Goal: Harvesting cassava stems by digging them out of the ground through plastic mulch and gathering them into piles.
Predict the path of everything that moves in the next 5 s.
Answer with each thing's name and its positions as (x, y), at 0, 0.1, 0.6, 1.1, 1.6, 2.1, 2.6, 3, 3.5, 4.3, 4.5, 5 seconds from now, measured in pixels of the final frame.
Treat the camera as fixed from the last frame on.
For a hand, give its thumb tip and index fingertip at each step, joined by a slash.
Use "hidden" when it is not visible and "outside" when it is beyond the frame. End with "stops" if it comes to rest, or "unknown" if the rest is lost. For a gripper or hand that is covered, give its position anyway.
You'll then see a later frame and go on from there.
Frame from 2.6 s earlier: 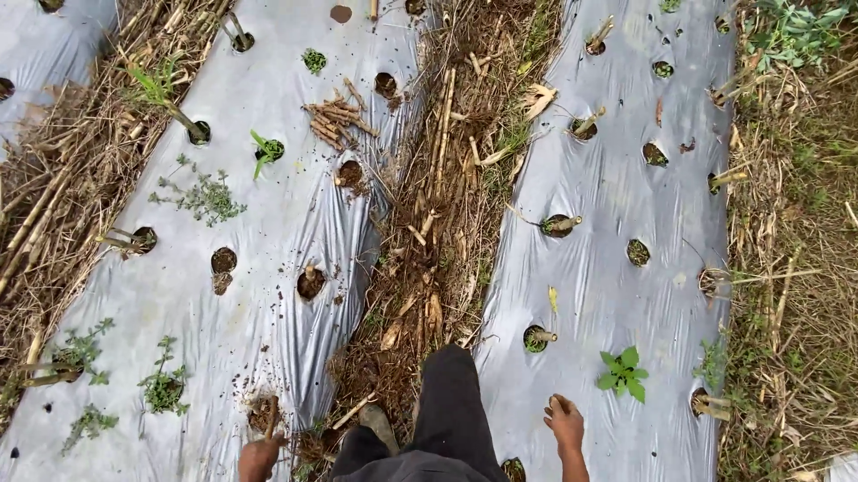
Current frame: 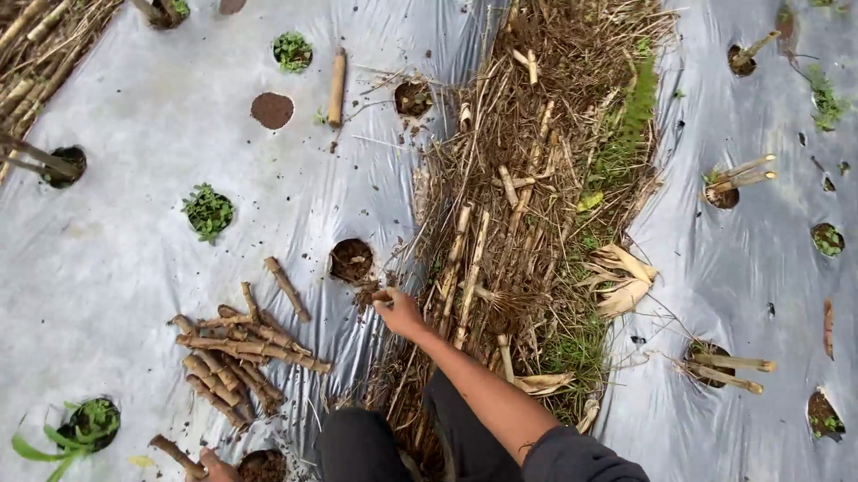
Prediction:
bundle of cassava stem cuttings: (239, 356) (239, 356) (239, 356) (246, 343) (261, 338) (295, 294) (300, 301) (311, 301) (314, 296) outside hidden hidden
short brown cassava stick: (178, 457) (174, 445) (181, 399) (190, 355) (207, 341) (253, 280) hidden hidden hidden hidden hidden hidden
short brown cassava stick: (287, 289) (287, 289) (280, 275) (247, 299) (260, 295) (300, 260) (304, 265) (331, 268) (339, 260) (375, 337) hidden hidden
left hand: (199, 440)/(202, 450) (197, 442)/(208, 451) (202, 400)/(212, 402) (207, 363)/(204, 369) (224, 336)/(214, 349) (268, 292)/(260, 293) (275, 300)/(266, 301) (282, 296)/(272, 300) (292, 296)/(292, 293) unknown
right hand: (380, 307)/(383, 299) (361, 297)/(364, 290) (264, 291)/(289, 280) (224, 333)/(270, 298) (250, 324)/(275, 300) (289, 283)/(309, 274) (294, 288)/(325, 278) (305, 283)/(325, 282) (318, 285)/(334, 285) outside unknown

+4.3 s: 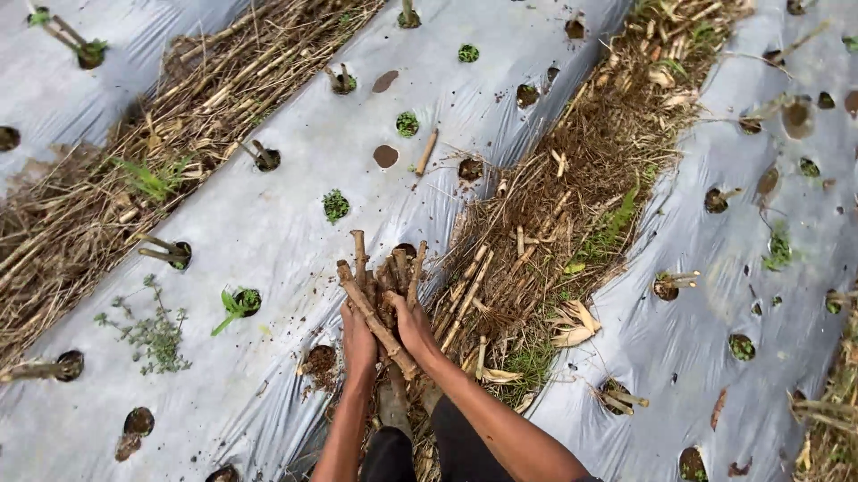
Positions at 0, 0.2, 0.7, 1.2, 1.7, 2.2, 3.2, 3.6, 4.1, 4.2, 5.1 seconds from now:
bundle of cassava stem cuttings: (383, 295) (335, 339) outside outside outside outside outside outside outside outside outside
left hand: (351, 309)/(344, 303) (296, 378)/(285, 367) outside outside outside outside outside outside outside outside outside
right hand: (397, 307)/(396, 310) (348, 336)/(348, 328) outside outside outside outside outside outside outside outside outside

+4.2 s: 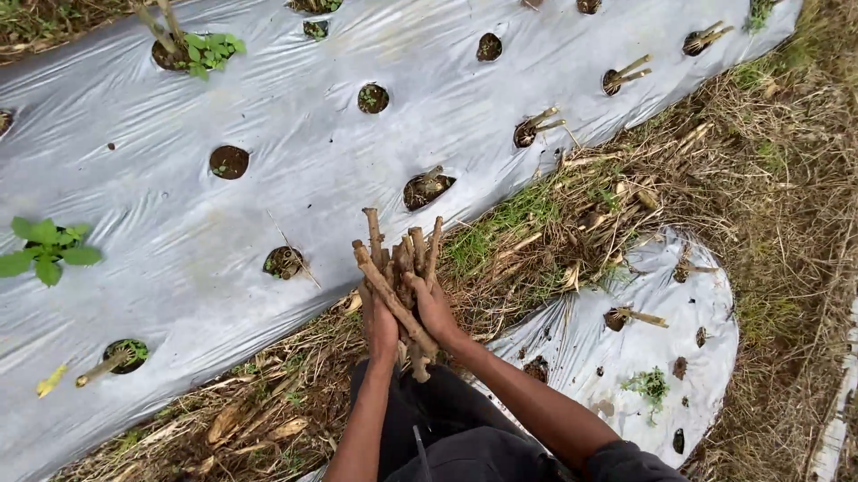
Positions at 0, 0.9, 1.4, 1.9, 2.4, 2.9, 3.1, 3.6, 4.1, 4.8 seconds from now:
bundle of cassava stem cuttings: (402, 284) (366, 230) (338, 201) (320, 190) (337, 200) stops
knobby cassava stick: hidden hidden hidden hidden (366, 171) (363, 198) (380, 195) (423, 182) (430, 180) (432, 183)
left hand: (372, 288)/(366, 274) (345, 229)/(342, 225) (325, 213)/(317, 214) (309, 206)/(304, 206) (317, 207)/(303, 208) (376, 210)/(353, 206) (384, 206)/(368, 202) (434, 199)/(424, 189) (435, 194)/(427, 191) (441, 196)/(432, 193)
right hand: (400, 284)/(403, 283) (339, 212)/(353, 221) (336, 200)/(339, 197) (331, 189)/(337, 184) (373, 185)/(367, 191) (412, 225)/(405, 212) (438, 184)/(447, 190) (444, 175)/(438, 162) (423, 176)/(422, 171) (414, 173)/(413, 173)

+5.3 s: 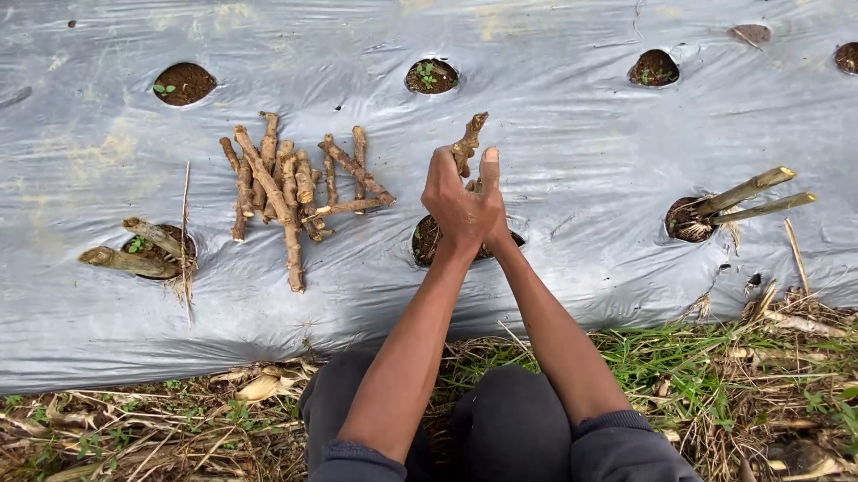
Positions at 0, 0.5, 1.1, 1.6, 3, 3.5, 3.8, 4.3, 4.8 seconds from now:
knobby cassava stick: (466, 143) (400, 156) (478, 170) (460, 151) (444, 135) (450, 128) (457, 126) (467, 154) (351, 127)
pale cut stalk with roots: (483, 198) (481, 191) (486, 197) (482, 191) (502, 244) (524, 183) (496, 239) (459, 249) (419, 242)
left hand: (485, 151)/(464, 152) (409, 142)/(431, 159) (487, 182)/(466, 178) (475, 146)/(462, 161) (464, 126)/(451, 133) (465, 135)/(452, 142) (469, 135)/(461, 138) (478, 184)/(449, 172) (383, 156)/(362, 161)
right hand: (450, 187)/(455, 192) (456, 180)/(467, 196) (468, 171)/(474, 192) (465, 181)/(470, 204) (488, 233)/(492, 254) (523, 171)/(526, 186) (489, 225)/(492, 246) (438, 242)/(449, 256) (401, 257)/(415, 250)

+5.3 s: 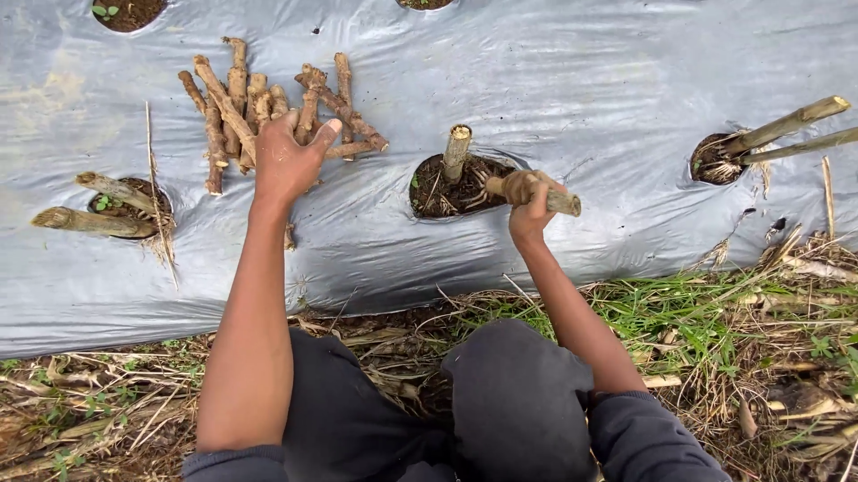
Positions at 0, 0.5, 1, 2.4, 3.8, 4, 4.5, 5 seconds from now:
knobby cassava stick: (308, 107) (290, 111) (417, 179) (482, 256) (437, 222) (428, 220) (487, 219) (483, 202)
pale cut stalk with roots: (531, 194) (558, 149) (483, 249) (488, 245) (549, 222) (566, 213) (531, 214) (518, 224)
left hand: (332, 127)/(312, 144) (307, 138)/(288, 158) (426, 199)/(420, 221) (497, 258)/(490, 287) (448, 241)/(439, 230) (448, 245)/(439, 237) (481, 258)/(474, 253) (476, 220)/(474, 217)
right hand: (522, 172)/(525, 202) (579, 122)/(566, 143) (458, 250)/(472, 256) (494, 225)/(505, 188) (543, 212)/(535, 190) (560, 205)/(554, 173) (524, 228)/(538, 210) (513, 241)/(528, 241)

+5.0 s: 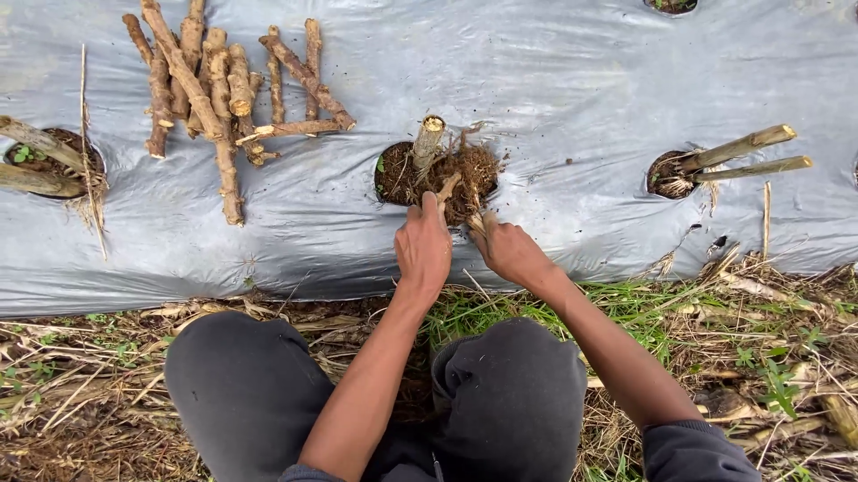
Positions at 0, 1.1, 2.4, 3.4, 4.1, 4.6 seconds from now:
knobby cassava stick: (444, 193) (415, 198) (406, 200) (413, 207) (399, 210) (429, 193)
pale cut stalk with roots: (479, 218) (471, 221) (468, 210) (464, 211) (471, 218) (461, 220)
left hand: (435, 211)/(434, 207) (412, 208)/(415, 213) (406, 218)/(406, 215) (406, 225)/(409, 226) (393, 225)/(396, 231) (425, 209)/(424, 207)
right hand: (471, 235)/(487, 236) (467, 236)/(481, 233) (455, 222)/(470, 230) (452, 220)/(464, 228) (462, 224)/(473, 227) (450, 225)/(466, 223)

